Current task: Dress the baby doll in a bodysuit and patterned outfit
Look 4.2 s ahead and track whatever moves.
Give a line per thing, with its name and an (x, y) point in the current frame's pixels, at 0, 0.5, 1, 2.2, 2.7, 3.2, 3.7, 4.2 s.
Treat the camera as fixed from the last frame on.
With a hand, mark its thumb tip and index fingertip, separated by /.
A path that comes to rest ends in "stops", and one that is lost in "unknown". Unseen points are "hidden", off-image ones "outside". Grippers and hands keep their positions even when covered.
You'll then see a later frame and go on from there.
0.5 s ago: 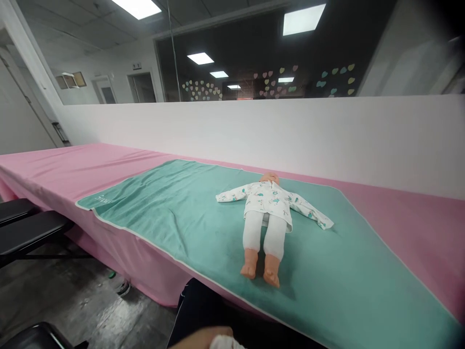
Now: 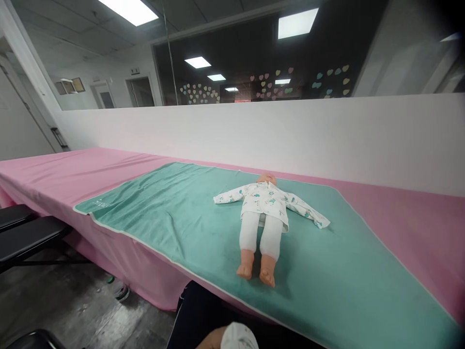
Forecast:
white patterned baby pants: hidden outside outside outside outside (273, 335) (265, 311) (255, 310)

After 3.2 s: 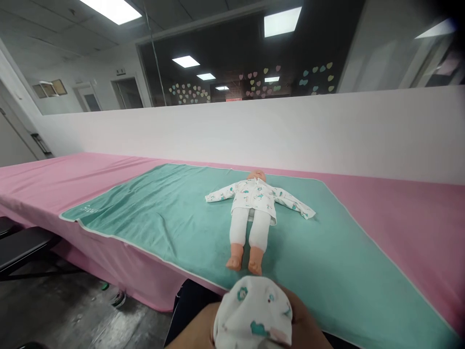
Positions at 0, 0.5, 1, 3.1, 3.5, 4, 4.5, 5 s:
white patterned baby pants: (253, 315) (244, 293) (237, 295) (251, 251) (246, 236) (242, 231) (238, 231) (250, 242)
left hand: (253, 338)/(257, 303) (261, 275)/(261, 252) (245, 262)/(248, 254) (255, 237)/(254, 228) (250, 202)/(251, 201) (232, 201)/(238, 202) (236, 203)/(240, 199) (242, 203)/(247, 200)
right hand: (266, 327)/(247, 282) (257, 288)/(238, 260) (250, 278)/(238, 254) (272, 232)/(265, 223) (279, 242)/(266, 224) (283, 241)/(268, 230) (243, 209)/(243, 210) (250, 205)/(244, 203)

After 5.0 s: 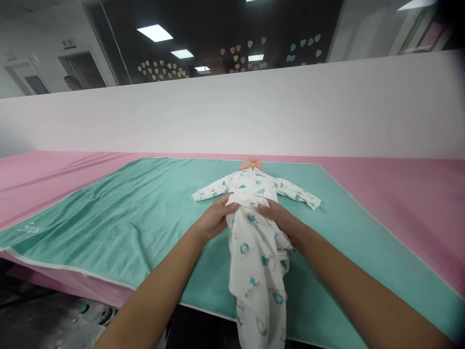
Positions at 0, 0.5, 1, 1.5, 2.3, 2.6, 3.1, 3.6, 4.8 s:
white patterned baby pants: (257, 262) (254, 263) (258, 255) (257, 244) (253, 238) (256, 243) (251, 238) (261, 236) (245, 277)
left hand: (242, 206)/(247, 201) (241, 207)/(250, 204) (248, 214)/(253, 205) (243, 214)/(252, 206) (238, 202)/(250, 201) (248, 224)/(256, 217) (239, 206)/(248, 212) (258, 236)/(251, 195) (248, 284)/(232, 257)
right hand: (254, 210)/(243, 205) (254, 223)/(239, 216) (257, 215)/(242, 212) (258, 225)/(243, 219) (254, 248)/(242, 233) (254, 221)/(243, 211) (247, 234)/(239, 221) (252, 222)/(259, 231) (249, 266)/(252, 253)

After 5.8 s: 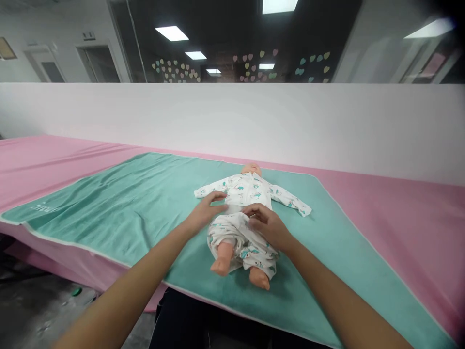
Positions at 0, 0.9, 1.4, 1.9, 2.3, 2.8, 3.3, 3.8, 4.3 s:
white patterned baby pants: (241, 240) (242, 241) (240, 249) (244, 244) (246, 236) (254, 229) (253, 222) stops
left hand: (228, 208)/(229, 198) (224, 207)/(228, 205) (235, 238)/(239, 237) (234, 227)/(240, 223) (228, 205)/(227, 206) (234, 198)/(233, 200) (236, 184)/(234, 182) (238, 184)/(236, 189) (246, 189)/(245, 186)
right hand: (248, 219)/(245, 212) (284, 214)/(286, 206) (259, 255)/(264, 250) (263, 226)/(269, 229) (263, 212)/(263, 213) (271, 199)/(275, 200) (268, 190)/(263, 186) (269, 188)/(268, 190) (260, 190)/(261, 189)

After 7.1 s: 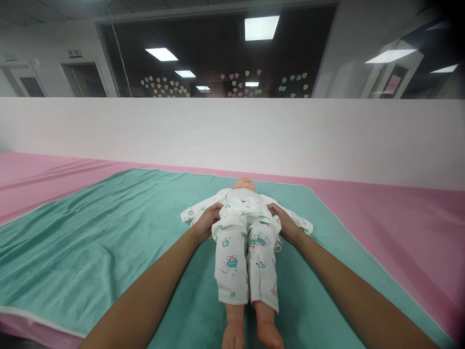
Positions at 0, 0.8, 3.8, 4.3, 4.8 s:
left hand: (226, 214)/(227, 211) (227, 198)/(223, 204) (227, 219)/(227, 210) unknown
right hand: (266, 217)/(268, 215) (259, 198)/(260, 205) (256, 224)/(255, 224) unknown

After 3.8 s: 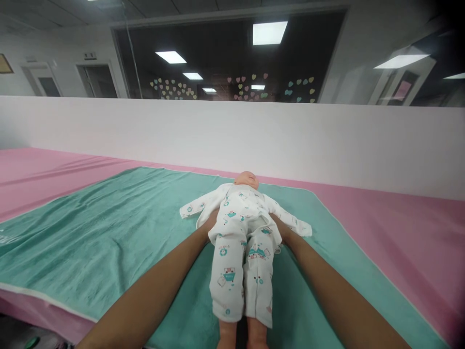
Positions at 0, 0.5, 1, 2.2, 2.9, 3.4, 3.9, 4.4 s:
white patterned baby pants: (243, 252) (244, 252) (245, 251) (238, 248) (228, 250) (221, 270) (231, 261) (237, 260)

